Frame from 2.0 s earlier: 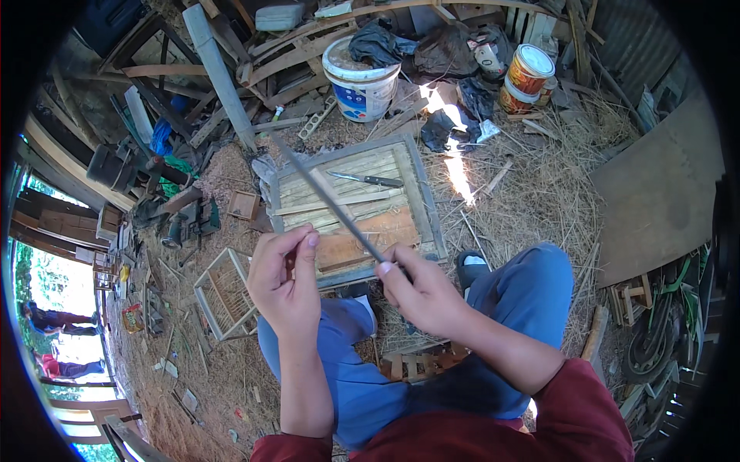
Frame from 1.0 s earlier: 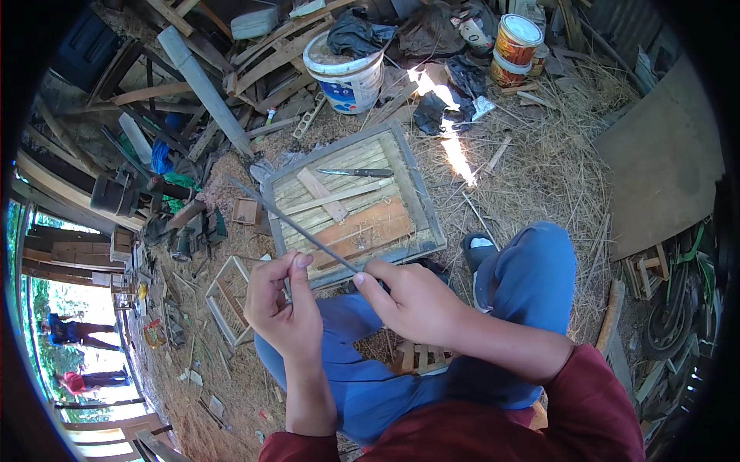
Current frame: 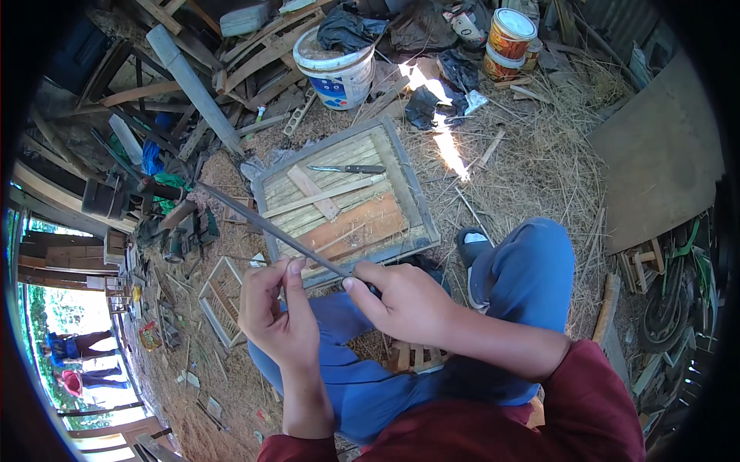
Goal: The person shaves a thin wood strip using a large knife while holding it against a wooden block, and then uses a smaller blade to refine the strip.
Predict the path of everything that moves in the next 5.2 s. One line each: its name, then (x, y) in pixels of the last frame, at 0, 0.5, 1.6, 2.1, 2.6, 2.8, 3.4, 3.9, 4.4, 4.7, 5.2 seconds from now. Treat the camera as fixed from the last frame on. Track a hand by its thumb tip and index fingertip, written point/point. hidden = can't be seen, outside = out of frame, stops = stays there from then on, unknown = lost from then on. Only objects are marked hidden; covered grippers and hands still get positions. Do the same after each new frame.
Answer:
large knife with black handle: (289, 240) (287, 241) (307, 240) (320, 236) (328, 238) (312, 245) (320, 252) (370, 236) (362, 237) (300, 259) (335, 243)
left hand: (293, 268)/(289, 267) (284, 269)/(280, 268) (289, 276)/(286, 277) (283, 272)/(281, 274) (283, 273)/(281, 276) (292, 279)/(288, 280) (284, 281)/(282, 281) (283, 277)/(282, 278) (278, 276)/(277, 276) (283, 282)/(281, 280) (287, 282)/(286, 280)
right hand: (348, 289)/(365, 292) (346, 288)/(364, 296) (356, 280)/(371, 281) (365, 274)/(380, 280) (372, 276)/(386, 281) (368, 287)/(382, 290) (373, 284)/(386, 286) (396, 270)/(403, 273) (398, 269)/(402, 273) (363, 299)/(376, 303) (370, 285)/(380, 292)

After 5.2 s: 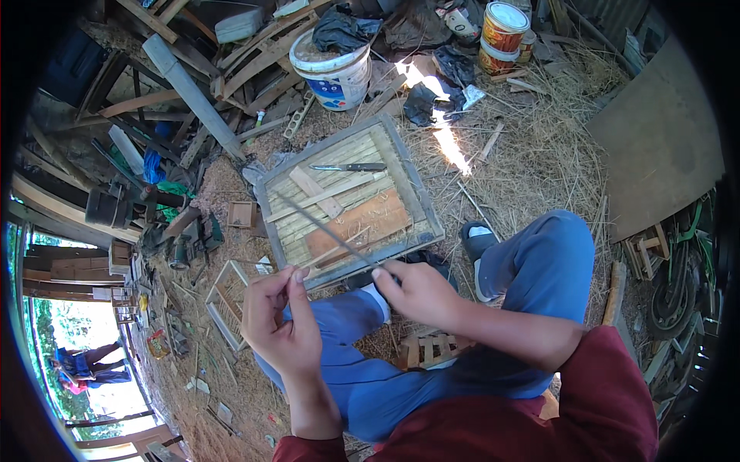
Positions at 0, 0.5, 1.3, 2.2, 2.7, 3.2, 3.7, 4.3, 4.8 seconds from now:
large knife with black handle: (338, 239) (300, 255) (306, 248) (289, 252) (311, 243) (323, 239) (296, 251) (315, 254) (331, 250)
left hand: (292, 279)/(290, 277) (288, 273)/(286, 271) (302, 272)/(299, 272) (294, 273)/(290, 274) (310, 270)/(308, 274) (302, 272)/(299, 276) (295, 274)/(292, 278) (289, 272)/(288, 276) (285, 274)/(282, 277)
right hand: (374, 279)/(385, 287) (364, 299)/(375, 302) (366, 288)/(379, 293) (361, 295)/(376, 299) (369, 286)/(383, 291) (372, 280)/(387, 289) (365, 290)/(380, 294) (372, 284)/(386, 291) (382, 279)/(395, 287)

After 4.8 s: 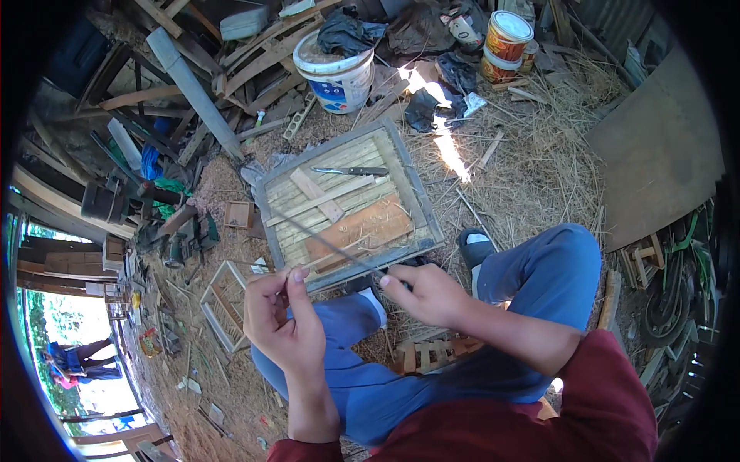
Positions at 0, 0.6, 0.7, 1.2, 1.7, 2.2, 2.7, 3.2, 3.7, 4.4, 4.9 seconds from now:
large knife with black handle: (335, 249) (357, 246) (332, 257) (375, 236) (389, 243) (330, 250) (324, 252) (312, 252) (321, 256) (326, 255) (377, 233)
left hand: (290, 271)/(287, 275) (294, 274)/(291, 278) (291, 273)/(289, 277) (278, 271)/(276, 272) (280, 270)/(278, 272) (292, 270)/(289, 270) (293, 271)/(289, 271) (301, 273)/(296, 276) (306, 278)/(301, 279) (306, 274)/(299, 276) (297, 275)/(293, 277)
right hand: (386, 280)/(397, 289) (390, 276)/(394, 280) (388, 286)/(393, 289) (409, 268)/(415, 279) (418, 274)/(424, 279) (379, 290)/(390, 302) (371, 294)/(382, 303) (373, 292)/(382, 301) (381, 293)/(391, 303) (390, 289)/(398, 294) (405, 264)/(410, 270)

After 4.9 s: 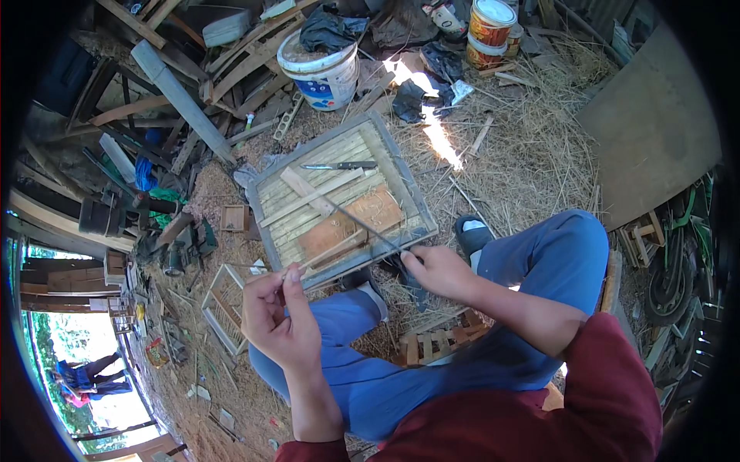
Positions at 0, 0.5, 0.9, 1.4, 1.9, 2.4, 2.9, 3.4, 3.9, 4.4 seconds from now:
large knife with black handle: (368, 228) (360, 231) (279, 248) (310, 246) (321, 250) (374, 226) (313, 230) (289, 239) stops
thin wood strip: (328, 251) (315, 253) (324, 249) (329, 251) (334, 252) (325, 248) (330, 244) (335, 244) (341, 246) (344, 246)
left hand: (288, 274)/(284, 276) (281, 267)/(277, 274) (290, 266)/(285, 275) (289, 265)/(285, 277) (293, 270)/(291, 283) (287, 264)/(280, 272) (292, 256)/(281, 255) (298, 262)/(290, 265) (300, 262)/(297, 270) (305, 265)/(302, 272)
right hand: (398, 257)/(405, 263) (396, 262)/(402, 271) (347, 290)/(361, 302) (360, 280)/(372, 291) (381, 283)/(390, 288) (405, 257)/(409, 266) (362, 272)/(372, 285) (356, 283)/(373, 296) stops

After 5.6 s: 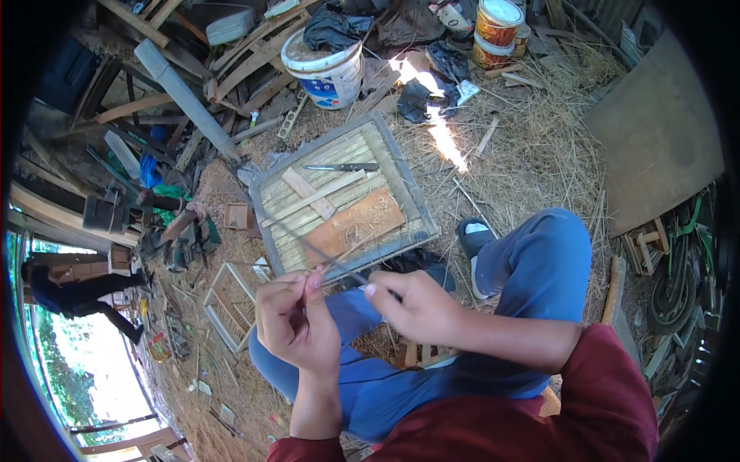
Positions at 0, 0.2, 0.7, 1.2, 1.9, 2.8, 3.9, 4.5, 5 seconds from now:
large knife with black handle: (321, 254) (330, 246) (325, 253) (360, 237) (345, 256) (368, 254) (379, 255) stops
thin wood strip: (343, 254) (341, 252) (337, 255) (336, 255) (337, 254) (329, 260) (314, 264) stops
left hand: (311, 274)/(301, 284) (307, 273)/(297, 284) (294, 280)/(287, 288) (300, 277)/(290, 290) (303, 281)/(293, 294) (284, 280)/(276, 292) (268, 277)/(261, 293) (268, 280)/(262, 296) (268, 284)/(264, 296)
right hand: (371, 287)/(382, 299) (375, 283)/(385, 292) (379, 285)/(390, 294) (401, 270)/(407, 278) (407, 282)/(413, 290) (416, 285)/(426, 292) stops

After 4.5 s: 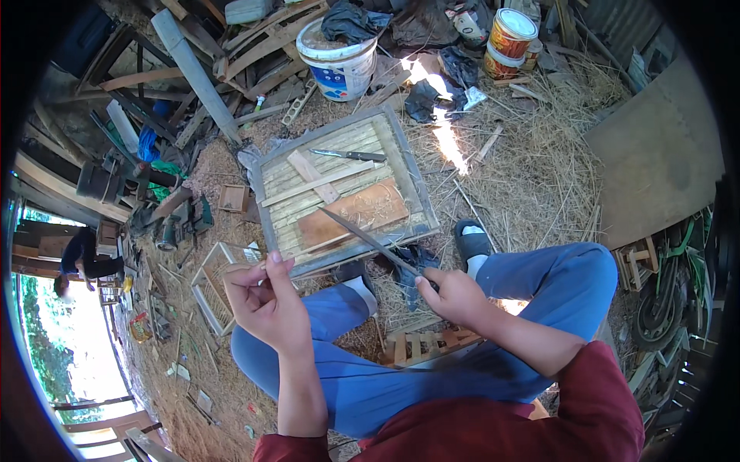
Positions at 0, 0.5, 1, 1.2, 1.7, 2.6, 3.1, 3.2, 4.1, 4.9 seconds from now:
large knife with black handle: (379, 248) (377, 247) (388, 237) (376, 252) (372, 251) (386, 242) (384, 225) (366, 218) (366, 203) (366, 203)
thin wood strip: (320, 245) (317, 249) (314, 247) (314, 246) (314, 249) (308, 255) (216, 278) (220, 258) (223, 192) (295, 123)
small knife with dark handle: (349, 155) (349, 155) (349, 155) (349, 155) (349, 155) (349, 155) (349, 155) (349, 155) (348, 156) (361, 56)
left hand: (272, 256)/(264, 272) (271, 261)/(266, 273) (256, 260)/(252, 276) (255, 258)/(250, 276) (257, 260)/(252, 280) (263, 264)/(257, 284) (193, 287)/(197, 297) (173, 299)/(179, 303) (213, 260)/(219, 258) (341, 199)/(344, 187)
right hand: (422, 276)/(428, 283) (419, 275)/(428, 283) (419, 273)/(428, 280) (415, 280)/(422, 285) (415, 280)/(422, 286) (424, 277)/(432, 282) (417, 252)/(433, 252) (402, 237)/(423, 232) (372, 156)/(375, 149) (366, 78)/(371, 91)

